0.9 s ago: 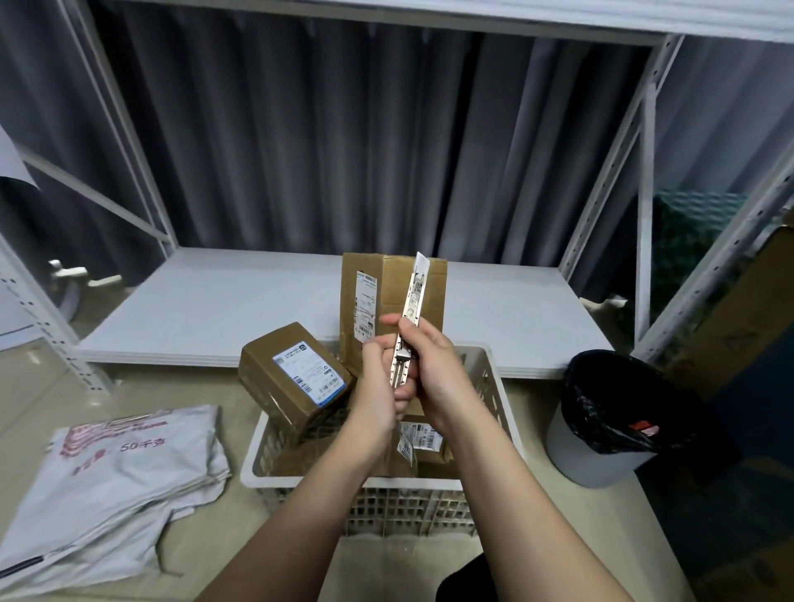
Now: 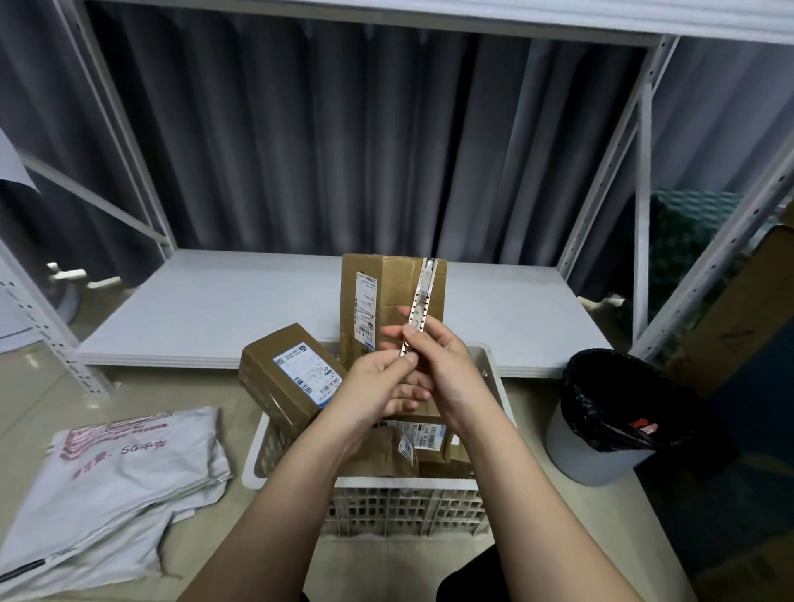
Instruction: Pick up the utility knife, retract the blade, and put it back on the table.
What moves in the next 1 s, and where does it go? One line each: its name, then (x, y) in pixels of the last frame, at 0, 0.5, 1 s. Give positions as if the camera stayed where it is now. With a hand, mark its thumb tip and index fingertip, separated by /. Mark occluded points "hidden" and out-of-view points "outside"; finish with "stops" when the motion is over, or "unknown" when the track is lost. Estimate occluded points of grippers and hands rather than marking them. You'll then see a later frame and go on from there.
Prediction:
silver metal utility knife: (416, 318) (455, 335) (518, 345)
left hand: (419, 352)/(428, 366) (454, 368)/(437, 360) (518, 373)/(520, 364)
right hand: (403, 326)/(394, 310) (445, 346)/(434, 356) (516, 354)/(509, 355)

